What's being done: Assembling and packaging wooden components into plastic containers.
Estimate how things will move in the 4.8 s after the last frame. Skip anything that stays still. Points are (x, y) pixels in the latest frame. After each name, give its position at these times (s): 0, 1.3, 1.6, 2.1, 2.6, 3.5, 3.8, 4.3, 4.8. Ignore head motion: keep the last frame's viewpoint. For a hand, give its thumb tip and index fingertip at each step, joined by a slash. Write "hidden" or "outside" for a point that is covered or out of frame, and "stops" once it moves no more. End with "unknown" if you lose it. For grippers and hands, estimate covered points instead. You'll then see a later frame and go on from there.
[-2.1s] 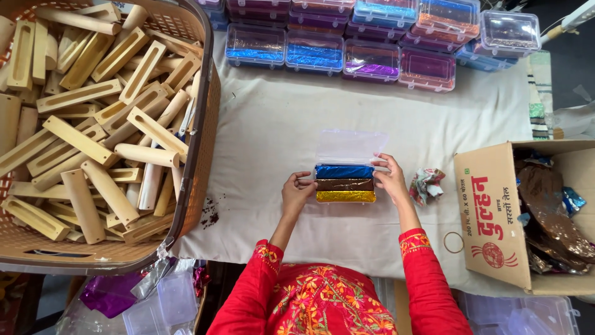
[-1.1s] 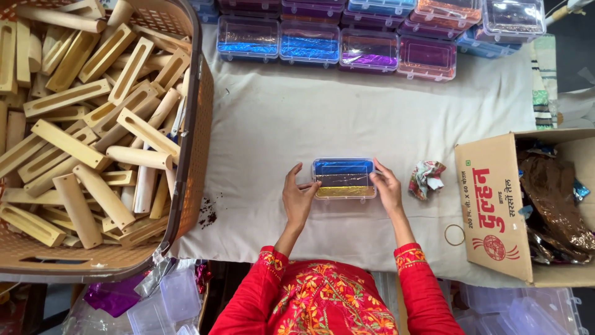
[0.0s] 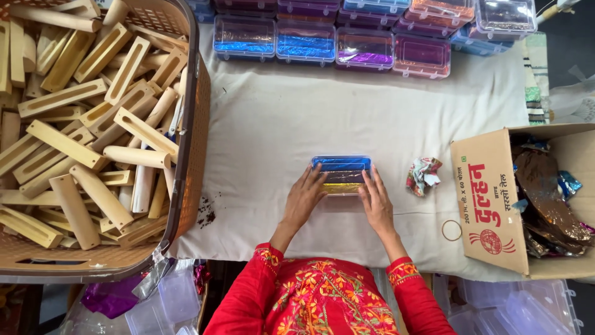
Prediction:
crumpled patterned cloth rag: (423, 176) (423, 176) (423, 176) (430, 177) (336, 176) (327, 176) (360, 166) (346, 187) (326, 185)
left hand: (325, 192)/(323, 169) (319, 195)/(328, 176) (311, 192)/(314, 168) (321, 195)/(308, 164) (319, 195)/(306, 166) (310, 191)/(308, 168) (320, 196)/(306, 167) stops
right hand: (360, 189)/(369, 169) (351, 198)/(366, 172) (398, 170)/(412, 157) (419, 184)/(421, 170) (335, 194)/(332, 177) (319, 194)/(322, 174) (347, 178)/(353, 157) (352, 184)/(352, 177) (320, 203)/(326, 177)

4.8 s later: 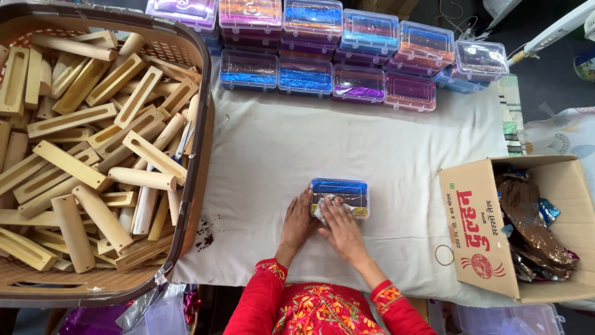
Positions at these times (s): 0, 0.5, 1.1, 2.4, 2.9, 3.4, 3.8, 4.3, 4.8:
crumpled patterned cloth rag: (327, 207) (325, 201) (332, 205) (353, 200) (332, 204) (321, 195) (329, 203) (320, 196) (334, 201)
right hand: (321, 226)/(327, 200) (318, 216)/(320, 194) (327, 219)/(328, 197) (345, 213)/(346, 193) (328, 218)/(329, 197) (317, 203)/(321, 182) (326, 216)/(326, 195) (309, 210)/(316, 187) (325, 213)/(332, 193)

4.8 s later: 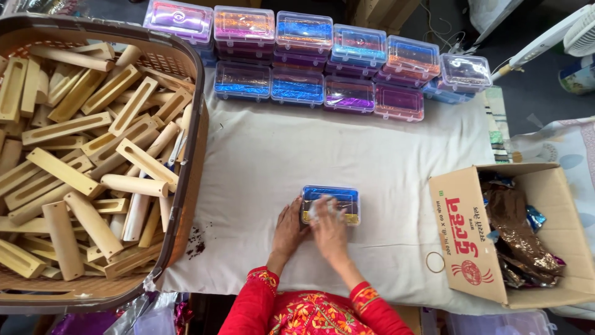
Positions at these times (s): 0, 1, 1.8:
crumpled patterned cloth rag: (323, 208) (343, 215) (329, 210)
right hand: (314, 221)/(321, 200) (333, 226)/(333, 207) (319, 219)/(324, 199)

